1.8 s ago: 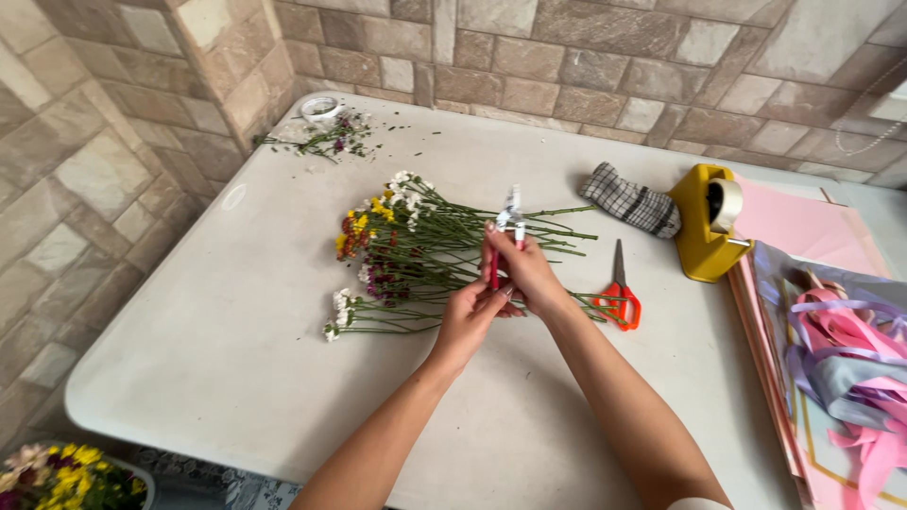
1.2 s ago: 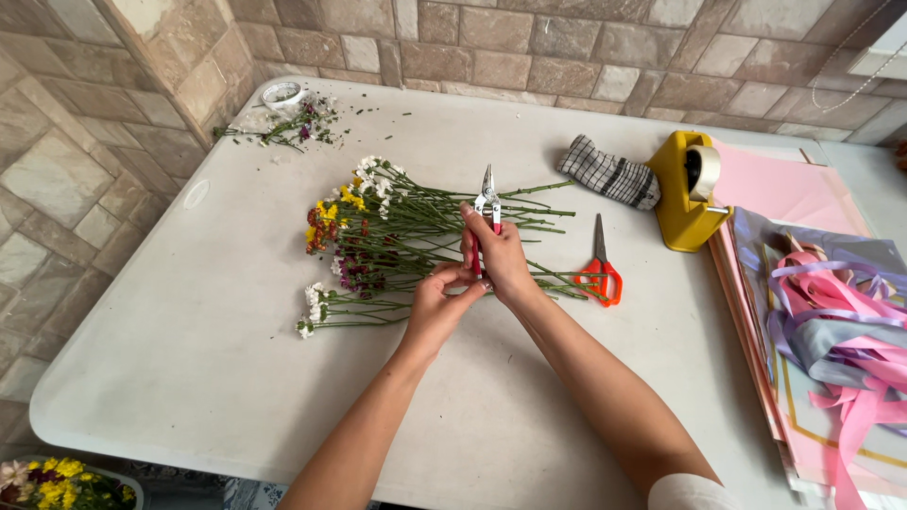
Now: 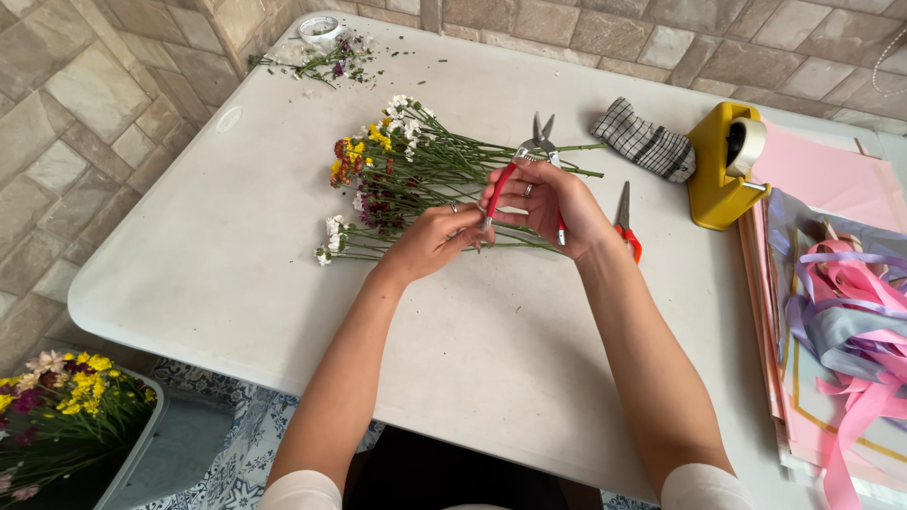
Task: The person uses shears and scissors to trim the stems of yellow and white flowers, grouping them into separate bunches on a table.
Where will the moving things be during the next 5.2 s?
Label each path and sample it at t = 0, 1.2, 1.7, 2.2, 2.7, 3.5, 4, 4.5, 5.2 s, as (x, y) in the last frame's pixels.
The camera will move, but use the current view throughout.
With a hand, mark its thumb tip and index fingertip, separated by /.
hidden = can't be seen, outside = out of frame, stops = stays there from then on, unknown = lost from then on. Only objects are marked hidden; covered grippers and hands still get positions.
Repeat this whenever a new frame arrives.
red-handled pruning shears: (530, 170) (520, 210) (505, 251) (532, 195) (480, 205) (549, 324) (568, 328) (571, 326) (563, 329)
white flower stem: (371, 245) (426, 258) (397, 244) (403, 146) (357, 151) (338, 166) (375, 225) (367, 223) (364, 223)
left hand: (482, 221)/(497, 229) (466, 266)/(471, 266) (436, 250)/(442, 249) (438, 206)/(414, 179) (399, 166)/(368, 131) (426, 184)/(399, 158) (418, 232)/(376, 212) (406, 226)/(364, 208) (411, 230)/(369, 210)
right hand: (526, 157)/(490, 172) (515, 237)/(529, 232) (495, 284)/(504, 279) (503, 223)/(503, 225) (448, 231)/(454, 228) (541, 332)/(520, 339) (550, 333)/(534, 342) (556, 311)/(540, 336) (534, 329)/(525, 351)

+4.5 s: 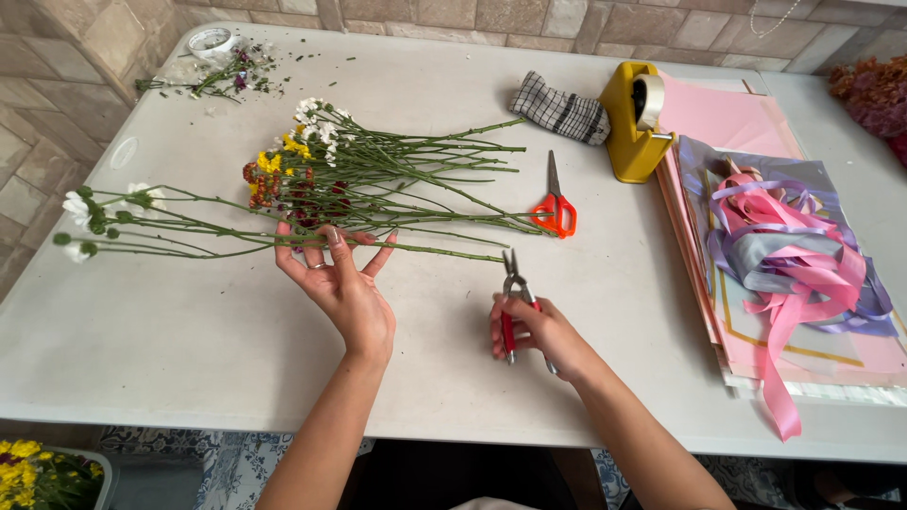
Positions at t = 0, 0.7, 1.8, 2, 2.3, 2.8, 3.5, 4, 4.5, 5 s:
red-handled pruning shears: (517, 302) (511, 307) (575, 274) (575, 271) (578, 271) (578, 267) (578, 266) (572, 272) (580, 264) (555, 277)
white flower stem: (283, 238) (280, 240) (345, 92) (373, 67) (389, 117) (382, 168) (389, 123) (402, 137) (398, 140) (395, 143)
bunch of mixed flowers: (376, 174) (376, 174) (376, 174) (376, 174) (376, 174) (373, 229) (360, 250) (360, 250) (360, 250) (358, 277)
left hand: (331, 234)/(283, 223) (337, 238)/(289, 224) (395, 98)/(378, 91) (412, 56)/(400, 65) (414, 108)/(405, 117) (417, 162)/(409, 171) (426, 121)/(416, 129) (430, 138)/(422, 143) (446, 133)/(441, 148) (369, 332)/(391, 245)
right hand: (501, 290)/(490, 318) (483, 312)/(480, 335) (566, 271)/(544, 276) (564, 269)/(541, 275) (570, 267)/(548, 273) (571, 265)/(551, 273) (572, 268)/(551, 272) (569, 268)/(545, 275) (574, 263)/(550, 271) (550, 279)/(529, 286)

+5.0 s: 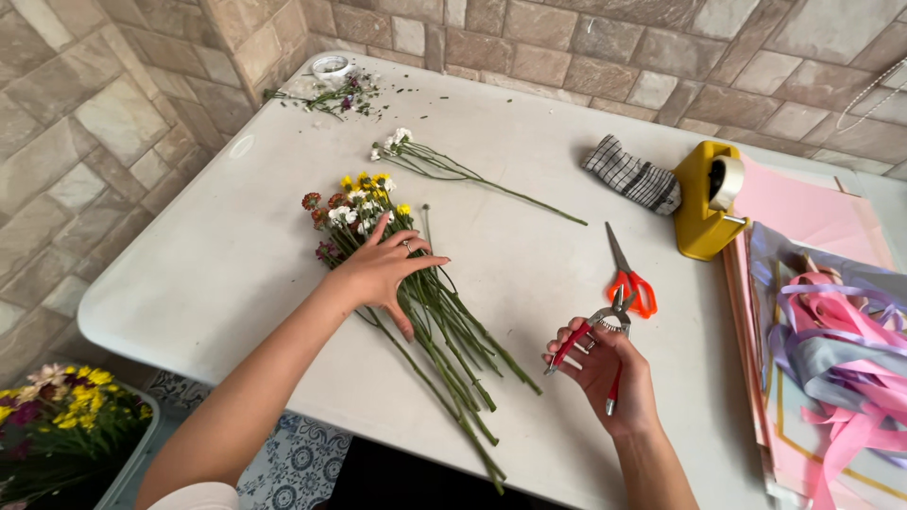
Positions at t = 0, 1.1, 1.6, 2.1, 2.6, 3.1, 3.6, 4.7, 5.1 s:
red-handled pruning shears: (602, 331) (499, 260) (554, 232) (570, 223) (541, 231) (627, 244) (593, 300) (649, 292) (550, 277)
white flower stem: hidden (359, 253) (405, 221) (400, 159) (364, 145) (379, 188) (460, 216) (448, 210) (399, 204)
bunch of mixed flowers: (418, 290) (390, 299) (394, 292) stops
left hand: (413, 343)/(449, 268) (414, 320)/(371, 235) (395, 315)/(378, 259) (424, 329)/(422, 245) (453, 193)/(416, 125) (417, 194)/(363, 159) (460, 215)/(426, 199) (471, 222)/(436, 196) (476, 228)/(440, 200)
right hand: (597, 332)/(574, 334) (484, 283)/(483, 281) (530, 254)/(534, 239) (532, 240)/(527, 240) (509, 241)/(506, 245) (609, 223)/(592, 238) (568, 299)/(566, 318) (611, 287)/(618, 283) (542, 283)/(544, 268)

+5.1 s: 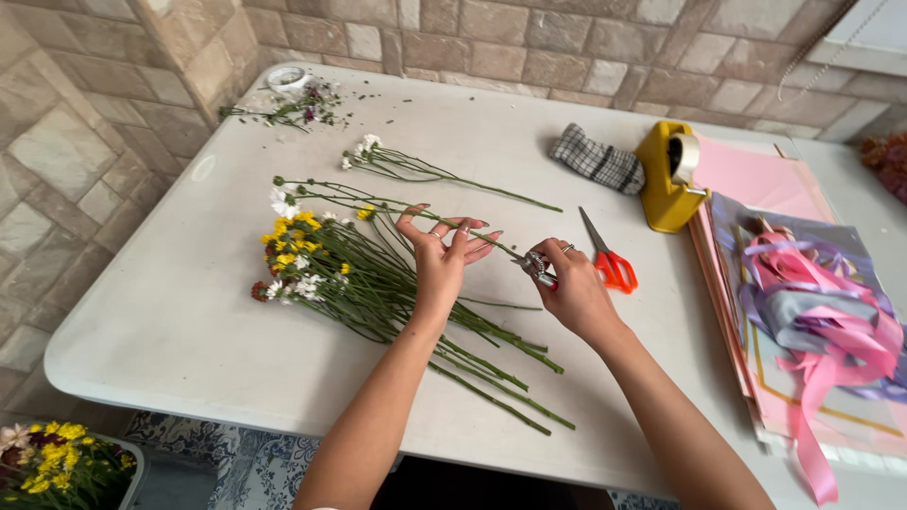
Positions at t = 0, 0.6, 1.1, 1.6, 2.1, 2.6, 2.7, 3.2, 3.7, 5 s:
red-handled pruning shears: (539, 268) (554, 179) (531, 189) (523, 203) (482, 316) (517, 274) (529, 264) (591, 228) (538, 253) (513, 256)
white flower stem: (404, 211) (451, 154) (440, 174) (458, 184) stops
yellow flower stem: hidden hidden hidden hidden (402, 288) (379, 206) (381, 209) (419, 146) (368, 183) (331, 165)
left hand: (463, 228)/(424, 205) (464, 225)/(403, 204) (465, 226)/(413, 203) (430, 211)/(415, 189) (408, 214)/(411, 210) (375, 203)/(349, 185) (380, 215)/(335, 193) (367, 213)/(337, 211) (460, 220)/(438, 174) (420, 207)/(407, 195)
right hand: (532, 275)/(532, 260) (540, 186)/(542, 178) (528, 206)/(532, 187) (523, 213)/(522, 191) (483, 328)/(480, 321) (508, 289)/(510, 278) (520, 278)/(519, 269) (563, 243)/(566, 235) (519, 262)/(520, 252) (494, 277)/(519, 261)

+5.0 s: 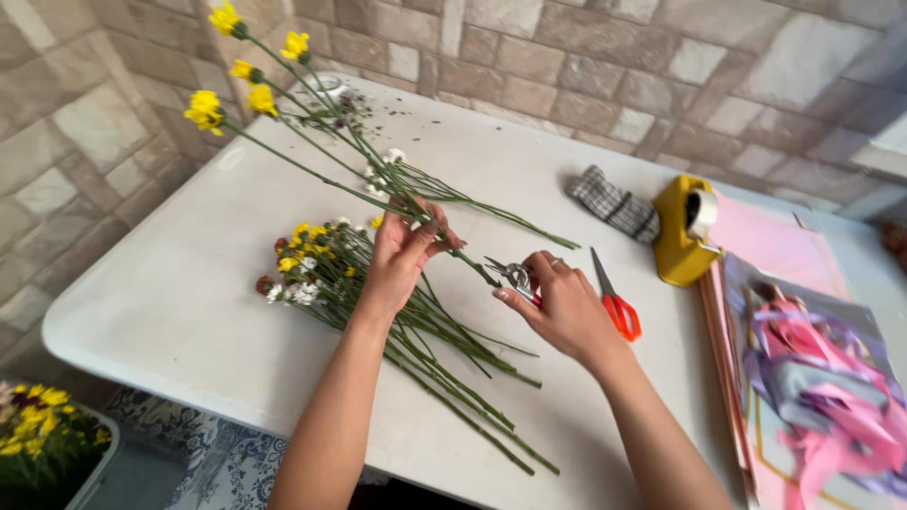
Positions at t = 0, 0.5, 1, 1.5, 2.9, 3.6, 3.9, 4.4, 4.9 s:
yellow flower stem: (354, 167) (336, 164) (342, 168) (344, 167) (349, 170) (357, 163) (361, 168) stops
right hand: (497, 299)/(524, 287) (490, 301)/(519, 289) (488, 299)/(522, 294) (490, 299)/(520, 300) (508, 295)/(539, 303) (497, 300)/(524, 309) (502, 299)/(525, 310) (503, 298)/(532, 320) (502, 299)/(530, 305)

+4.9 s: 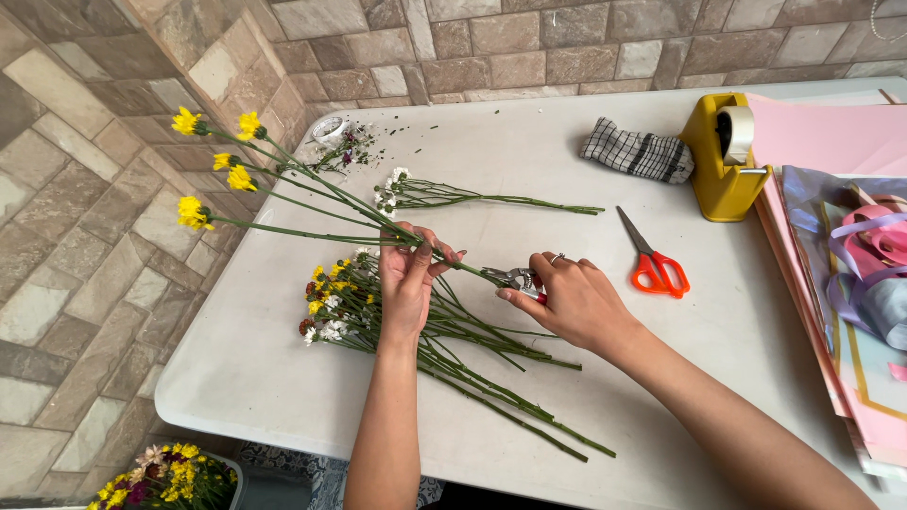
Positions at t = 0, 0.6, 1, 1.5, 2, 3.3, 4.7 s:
red-handled pruning shears: (520, 280) (522, 286) (532, 271) (558, 246) (537, 280) (550, 262) (554, 261)
yellow flower stem: (340, 207) (350, 207) (340, 214) (337, 228) (315, 242) (319, 234) (347, 252)
left hand: (427, 241)/(413, 232) (440, 243)/(425, 232) (420, 238)/(406, 230) (391, 234)/(375, 224) (394, 252)/(378, 239) (392, 239)/(375, 225) (383, 234)/(375, 237)
right hand: (504, 295)/(539, 292) (504, 297)/(546, 299) (512, 283)/(547, 276) (539, 256)/(574, 252) (525, 295)/(555, 280) (532, 278)/(566, 264) (543, 273)/(548, 300)

